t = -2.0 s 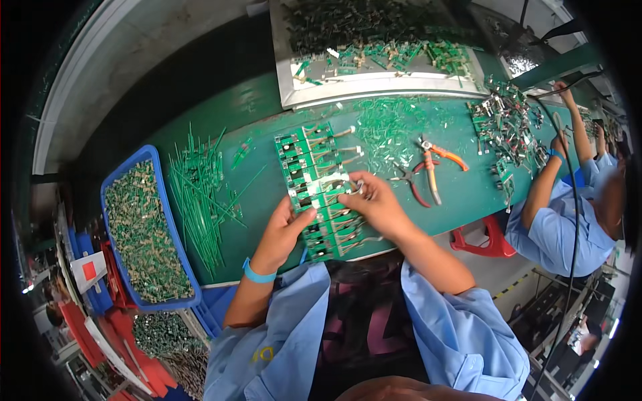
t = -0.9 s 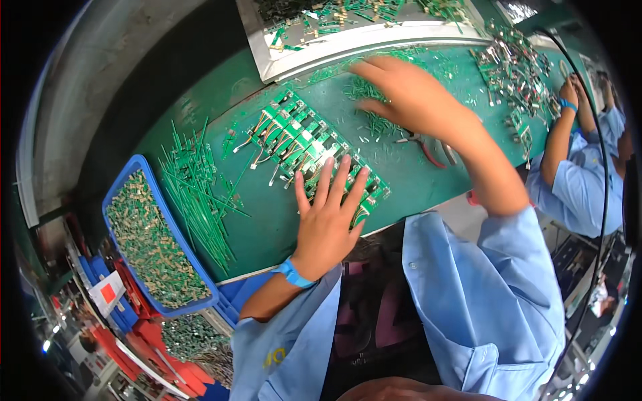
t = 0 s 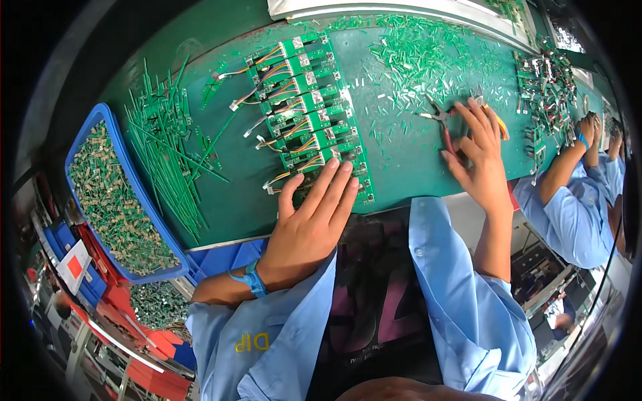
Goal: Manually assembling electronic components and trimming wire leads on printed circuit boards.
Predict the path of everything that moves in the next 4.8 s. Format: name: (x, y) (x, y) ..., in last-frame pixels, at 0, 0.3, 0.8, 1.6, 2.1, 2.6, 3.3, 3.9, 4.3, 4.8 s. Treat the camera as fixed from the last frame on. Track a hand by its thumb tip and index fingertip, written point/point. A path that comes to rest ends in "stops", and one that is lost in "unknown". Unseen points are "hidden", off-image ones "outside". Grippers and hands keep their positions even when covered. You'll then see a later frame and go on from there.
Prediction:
green circuit board panel with wires: (309, 118) (312, 120) (313, 129) (315, 136) (314, 118) (311, 130) (311, 130) (328, 125) stops
left hand: (337, 211)/(352, 183) (343, 207)/(359, 183) (308, 212)/(290, 177) (319, 212)/(303, 177) (253, 272)/(253, 258) (287, 191)/(275, 147) (301, 136)/(278, 71) (322, 97)/(287, 40) (321, 98)/(301, 53) (320, 104)/(309, 70)
right hand: (451, 155)/(462, 157) (442, 158)/(451, 154) (409, 191)/(408, 177) (355, 205)/(344, 168) (358, 203)/(349, 168) (481, 156)/(498, 137) (452, 171)/(472, 147) (450, 156)/(462, 118) (460, 146)/(463, 120) (477, 167)/(467, 166)

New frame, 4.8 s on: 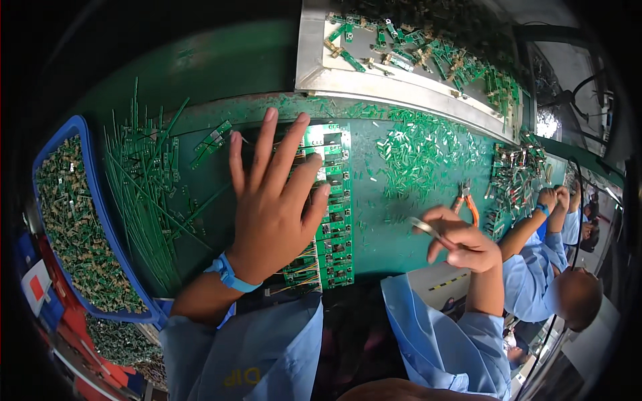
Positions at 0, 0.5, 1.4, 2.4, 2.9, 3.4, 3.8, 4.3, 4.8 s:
green circuit board panel with wires: (321, 206) (320, 205) (319, 210) (314, 201) (313, 199) (303, 192) (302, 192) (305, 191) (306, 189)
red-handled pliers: (435, 234) (396, 150) (389, 156) (376, 189) (394, 194) (373, 223) (371, 228) (373, 249) (379, 252)
left hand: (319, 190)/(317, 155) (335, 197)/(329, 153) (337, 200)/(333, 162) (347, 249)/(341, 198) (344, 253)/(340, 202) (339, 267)/(338, 224) (338, 266)/(338, 223) (338, 285)/(339, 249) (339, 281)/(339, 252)
right hand: (448, 262)/(438, 257) (400, 157)/(419, 174) (395, 164)/(424, 181) (384, 195)/(409, 206) (396, 205)/(421, 216) (379, 230)/(398, 237) (381, 234)/(399, 239) (381, 252)/(397, 257) (391, 259)/(407, 260)

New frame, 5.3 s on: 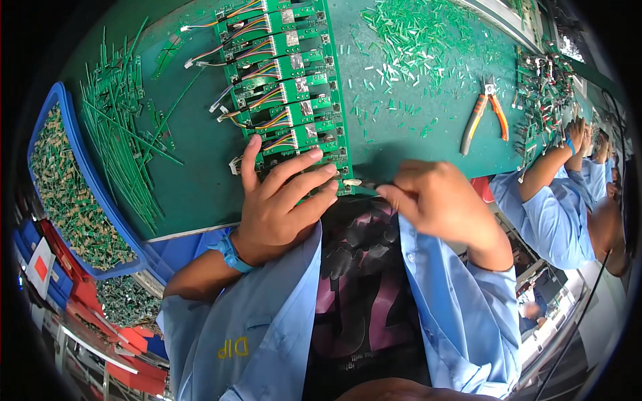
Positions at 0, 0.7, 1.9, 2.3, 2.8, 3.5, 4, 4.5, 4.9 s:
red-handled pliers: (375, 186) (385, 98) (383, 116) (394, 102) (387, 69) (381, 25) (398, 22) (411, 63) (411, 63)
left hand: (327, 193)/(334, 188) (324, 150)/(324, 90) (321, 114)/(312, 53) (308, 76)/(310, 32) (310, 77)/(314, 60) (315, 78)/(315, 66) (316, 73)/(316, 63) (314, 97)/(314, 60) (316, 98)/(316, 62)
right hand: (389, 200)/(406, 201) (377, 115)/(386, 109) (359, 68)/(377, 65) (396, 138)/(411, 114) (404, 78)/(416, 91) (403, 32)/(416, 54) (407, 44)/(428, 51) (351, 102)/(353, 108) (348, 107)/(359, 121)

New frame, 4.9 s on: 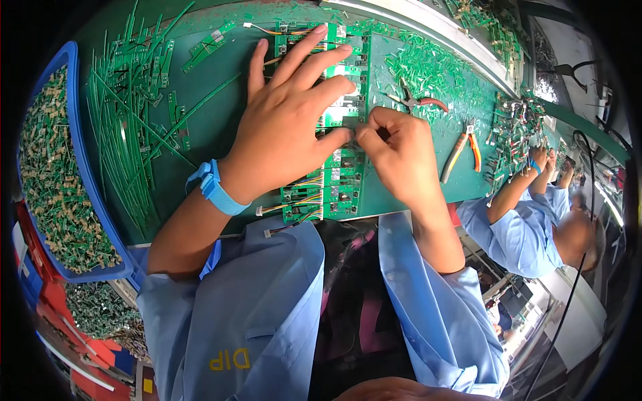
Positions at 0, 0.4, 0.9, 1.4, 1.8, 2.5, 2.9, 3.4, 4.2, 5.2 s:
green circuit board panel with wires: (325, 120) (328, 119) (318, 123) (289, 118) (288, 117) (293, 114) (301, 115) (272, 101) (307, 124) (307, 124)
green circuit board edge strip: (367, 120) (385, 130) (393, 144) (358, 167) (352, 167) (341, 155) (378, 168) (313, 179) outside outside
left hand: (337, 125)/(345, 94) (341, 126)/(350, 91) (320, 160)/(350, 95) (320, 208)/(327, 161) (335, 208)/(335, 157) (327, 212)/(335, 170) (329, 209)/(338, 174) (308, 206)/(321, 196) outside outside
right hand: (362, 136)/(370, 150) (381, 137)/(385, 147) (387, 162)/(391, 156) (348, 184)/(357, 184) (350, 175)/(360, 181) (349, 171)/(357, 167) (368, 188)/(370, 195) (335, 198)/(348, 195) outside (475, 6)/outside

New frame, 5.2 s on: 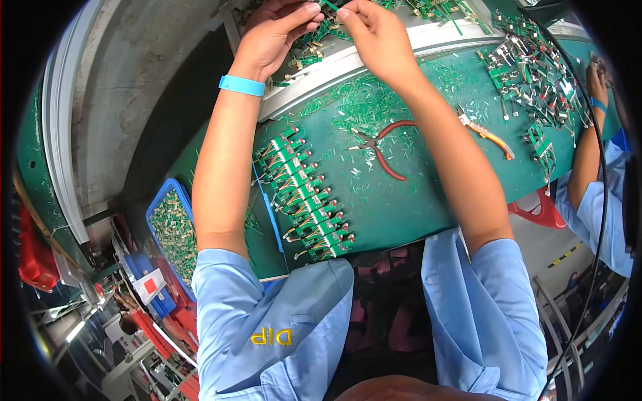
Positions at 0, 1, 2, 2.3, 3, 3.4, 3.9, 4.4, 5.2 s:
green circuit board panel with wires: (303, 195) (303, 195) (303, 195) (303, 195) (306, 184) (309, 180) (324, 182) (325, 184) (328, 185)
orange-handled cutters: (475, 127) (475, 127) (475, 127) (475, 127) (475, 127) (481, 127) (488, 127) (323, 134) (330, 165)
green circuit board edge strip: (330, 6) (304, 18) (130, 275) hidden hidden hidden hidden hidden hidden
left hand: (311, 4)/outside outside (153, 281)/(172, 271) (214, 236)/(222, 239) (348, 251)/(328, 198) (335, 233)/(316, 185) (302, 164)/(294, 141) (303, 165)/(299, 144) (309, 166)/(298, 143)
right hand: (334, 25)/(326, 30) (339, 54)/(329, 57) (361, 163)/(352, 154) (371, 170)/(362, 163) (457, 177)/(479, 120) (429, 179)/(430, 107) (483, 157)/(483, 123) (345, 134)/(316, 116) (347, 166)/(333, 149)

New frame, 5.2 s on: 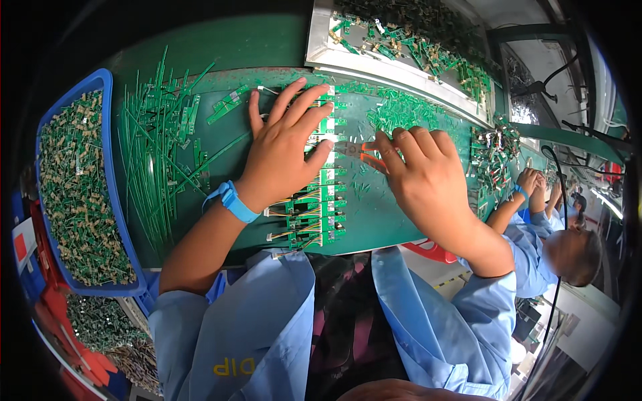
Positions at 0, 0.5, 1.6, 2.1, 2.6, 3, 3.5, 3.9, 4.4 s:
green circuit board panel with wires: (319, 168) (320, 166) (319, 163) (320, 160) (321, 158) (319, 151) (318, 152) (316, 157) (314, 158)
orange-handled cutters: (367, 152) (383, 160) (365, 188) (406, 168) (363, 219) (370, 248) (406, 222) (357, 219) (356, 211)
left hand: (323, 141)/(329, 111) (321, 155)/(332, 116) (320, 163)/(333, 113) (321, 165)/(331, 115) (319, 196)/(346, 144) (322, 215)/(352, 171) (322, 213)/(347, 166) (326, 241)/(340, 189) (329, 243)/(340, 191)
right hand: (386, 161)/(388, 141) (407, 167)/(405, 139) (389, 196)/(381, 171) (423, 198)/(416, 170) (391, 234)/(383, 208) (392, 248)/(393, 226) (415, 243)/(415, 216) (358, 237)/(350, 216) (352, 239)/(348, 216)

